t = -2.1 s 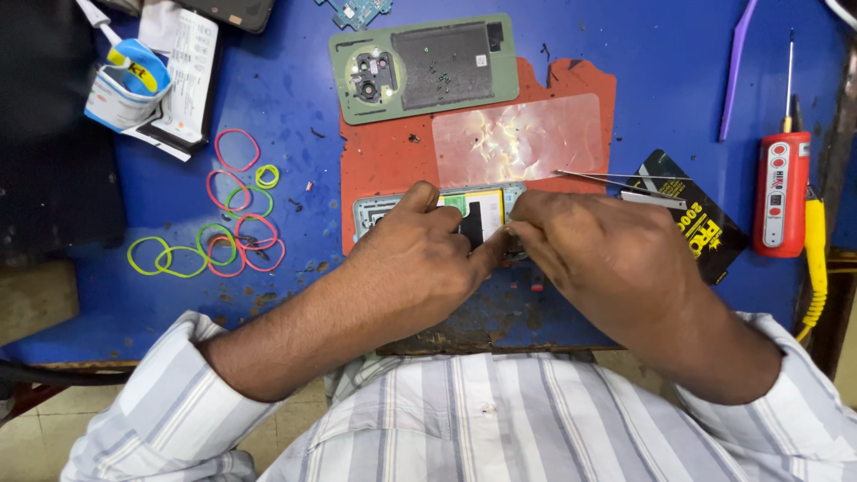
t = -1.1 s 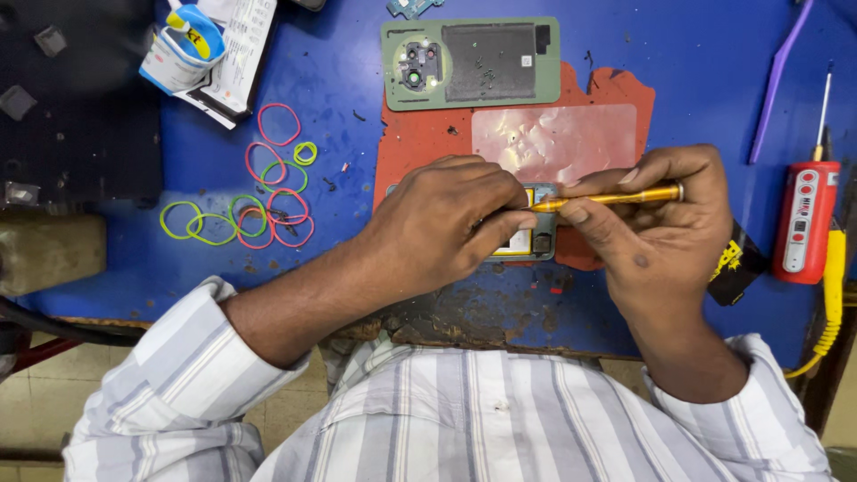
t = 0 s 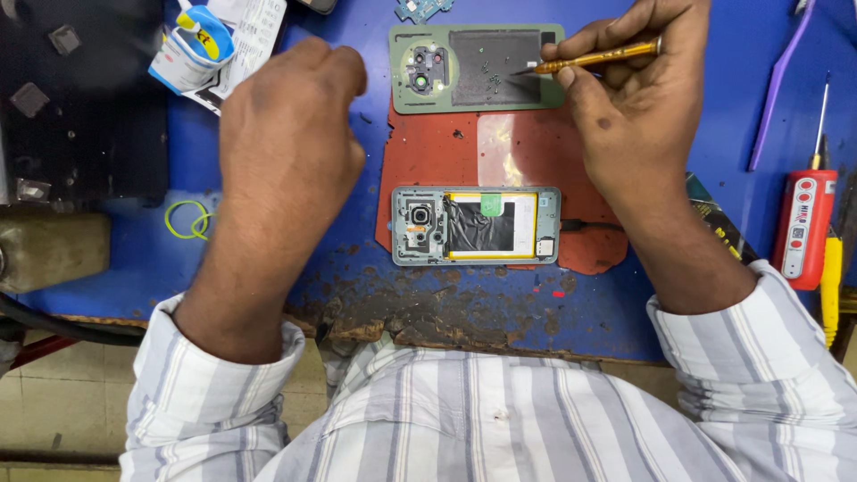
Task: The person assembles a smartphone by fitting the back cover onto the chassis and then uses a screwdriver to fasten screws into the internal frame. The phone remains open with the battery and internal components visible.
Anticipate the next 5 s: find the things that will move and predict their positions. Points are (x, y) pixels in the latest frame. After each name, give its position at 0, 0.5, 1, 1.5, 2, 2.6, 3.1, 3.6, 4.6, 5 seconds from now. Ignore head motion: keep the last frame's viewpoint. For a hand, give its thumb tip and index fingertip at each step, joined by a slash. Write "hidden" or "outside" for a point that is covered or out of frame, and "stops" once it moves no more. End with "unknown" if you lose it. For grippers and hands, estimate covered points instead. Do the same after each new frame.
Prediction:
gold precision screwdriver: (592, 58) (609, 96) (624, 164) (613, 202) (622, 253) hidden hidden hidden (632, 183) (577, 30)
left hand: (331, 105)/(351, 93) (472, 146)/(470, 116) (511, 190)/(501, 174) (513, 199)/(502, 182) (501, 268)/(526, 222) (497, 270)/(521, 231) (504, 246)/(516, 212) (481, 131)/(493, 117) (484, 81)/(492, 67) (460, 56)/(472, 46)
right hand: (571, 74)/(621, 42) (573, 101)/(643, 72) (593, 171)/(671, 141) (580, 200)/(659, 183) (597, 251)/(641, 245) (565, 265)/(597, 257) (560, 267)/(577, 263) (554, 266)/(574, 252) (594, 190)/(635, 161) (559, 43)/(593, 14)

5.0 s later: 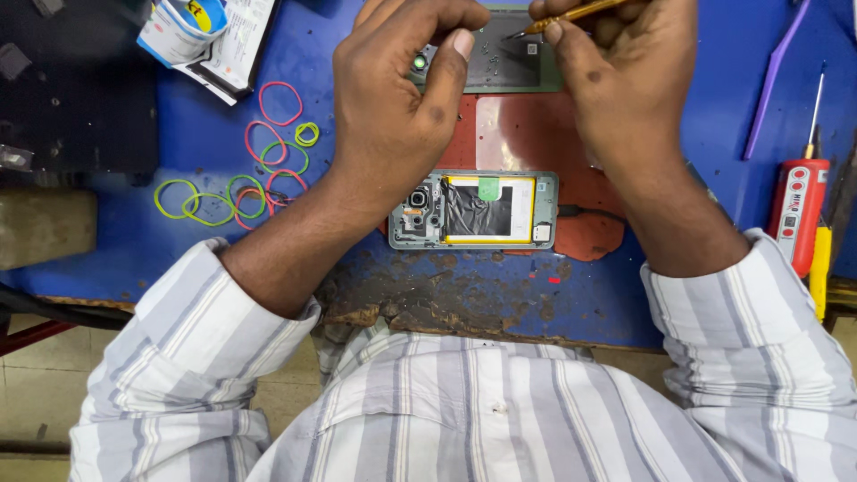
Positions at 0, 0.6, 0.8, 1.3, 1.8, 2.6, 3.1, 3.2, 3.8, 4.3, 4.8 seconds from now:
gold precision screwdriver: (576, 13) (590, 41) (636, 88) (655, 131) (652, 140) (630, 183) (611, 184) (609, 185) hidden hidden hidden
left hand: (459, 35)/(471, 24) (481, 57)/(484, 25) (529, 133)/(522, 93) (531, 150)/(531, 139) (526, 151)/(527, 143) (515, 152)/(514, 139) (516, 154)/(512, 143) (515, 153)/(513, 143) (507, 150)/(505, 140) (511, 148)/(506, 137) (517, 158)/(507, 143)
right hand: (558, 26)/outside (559, 55)/(618, 20) (598, 94)/(683, 70) (619, 132)/(706, 119) (615, 145)/(696, 132) (611, 185)/(660, 165) (585, 184)/(628, 167) (579, 182)/(622, 168) (557, 188)/(584, 173) (562, 185)/(587, 164) (556, 184)/(579, 163)

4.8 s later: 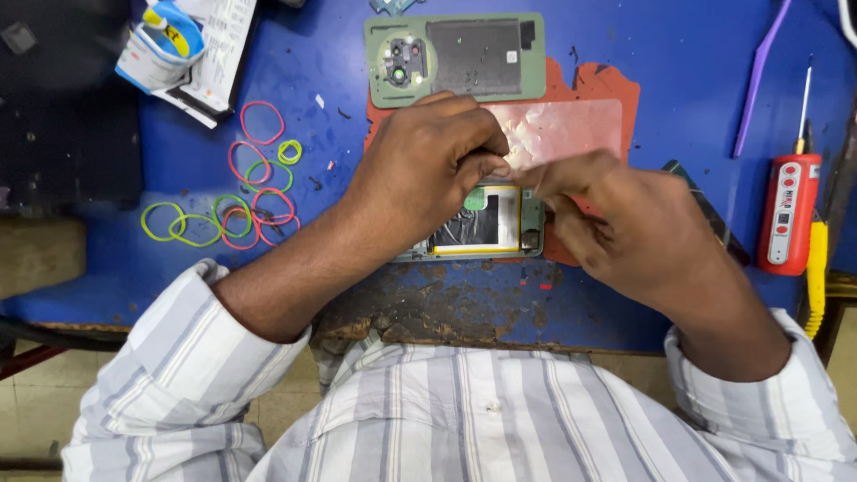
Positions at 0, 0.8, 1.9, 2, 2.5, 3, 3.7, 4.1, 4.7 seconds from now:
gold precision screwdriver: hidden (618, 166) (608, 186) (625, 191) (595, 243) (583, 237) (568, 229) (591, 228) (637, 225)
left hand: (501, 166)/(490, 151) (515, 188)/(494, 163) (515, 198)/(496, 173) (517, 201)/(495, 174) (503, 206)/(500, 191) (502, 212)/(498, 197) (505, 216)/(502, 200) (510, 222)/(509, 198) (524, 236)/(506, 203)
right hand: (541, 191)/(562, 170) (573, 177)/(627, 150) (577, 188)/(650, 165) (592, 191)/(667, 171) (577, 236)/(617, 234) (571, 258)/(595, 261) (565, 242)/(596, 227) (559, 237)/(577, 229) (595, 229)/(664, 209)

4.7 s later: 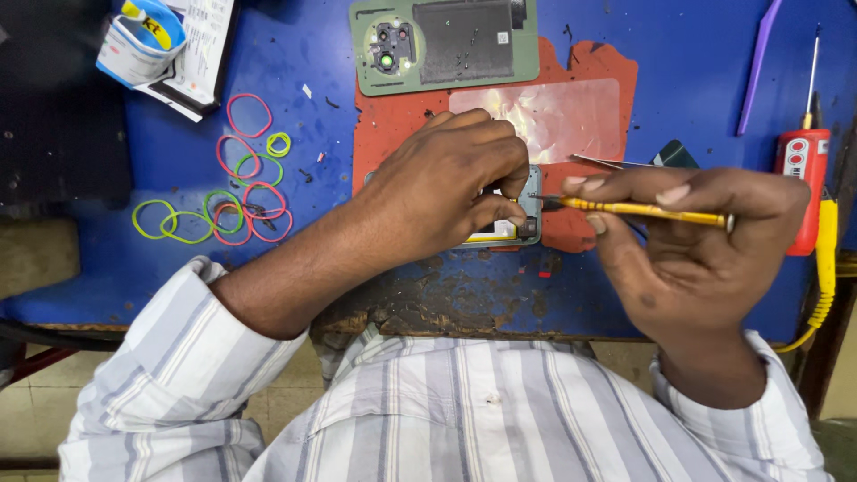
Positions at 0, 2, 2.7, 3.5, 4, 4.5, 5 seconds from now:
gold precision screwdriver: (635, 209) (485, 169) hidden hidden hidden hidden (623, 121)
right hand: (592, 214)/(662, 191) (472, 166)/(492, 147) (448, 182)/(452, 162) (429, 183)/(435, 163) (421, 190)/(425, 164) (416, 188)/(422, 166) (578, 114)/(668, 97)

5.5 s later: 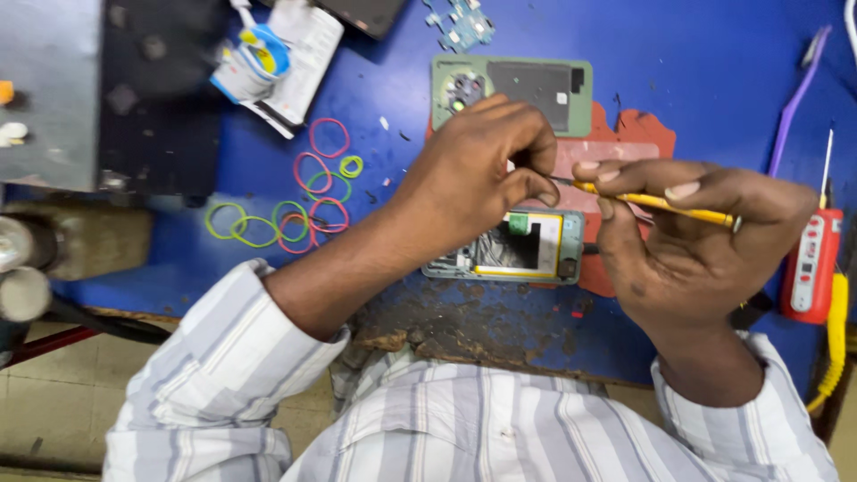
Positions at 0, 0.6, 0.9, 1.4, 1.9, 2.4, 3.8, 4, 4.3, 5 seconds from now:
gold precision screwdriver: (649, 201) (640, 180) (581, 244) (522, 278) hidden hidden (544, 251) (535, 262) (574, 262) (652, 83)
open smartphone with exposed battery: (503, 245) (503, 245) (503, 245) (503, 245) (503, 245) (503, 245) (503, 245) (497, 243) (518, 245) (529, 249)
left hand: (555, 193)/(529, 164) (556, 211)/(533, 159) (500, 121)/(503, 94) (473, 176)/(485, 176) (478, 182)/(490, 181) (475, 185)/(489, 184) (481, 179)/(483, 172) (496, 109)/(489, 101) (497, 79)/(473, 83) (499, 69)/(470, 82)
right hand: (617, 190)/(702, 188) (607, 180)/(693, 165) (556, 243)/(606, 227) (512, 279)/(535, 272) (504, 305)/(511, 291) (482, 302)/(490, 282) (522, 269)/(517, 219) (516, 296)/(519, 215) (536, 295)/(549, 210) (641, 85)/(663, 83)

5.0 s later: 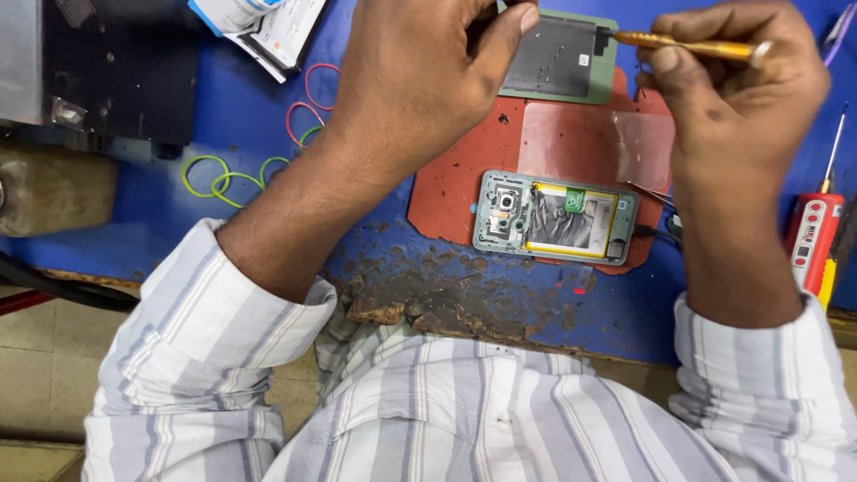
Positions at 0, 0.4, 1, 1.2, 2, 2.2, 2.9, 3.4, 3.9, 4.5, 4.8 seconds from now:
gold precision screwdriver: (686, 46) (656, 45) (693, 147) (692, 150) (691, 153) (690, 153) (553, 185) (512, 174) (514, 172) (517, 171) hidden
left hand: (531, 13)/(495, 27) (531, 21)/(518, 19) (571, 147)/(564, 132) (567, 144)/(566, 136) (565, 150)/(568, 139) (563, 150)/(565, 138) (526, 45)/(517, 37) (533, 44)/(523, 34) (543, 52)/(546, 37) (547, 59)/(543, 44) (548, 62)/(544, 44)
right hand: (673, 46)/(698, 46) (642, 58)/(693, 38) (679, 147)/(752, 151) (676, 149)/(749, 155) (680, 153)/(752, 159) (676, 157)/(747, 160) (540, 182)/(577, 168) (512, 183)/(539, 165) (501, 188)/(523, 168) (502, 185)/(519, 157) (497, 186)/(508, 158)

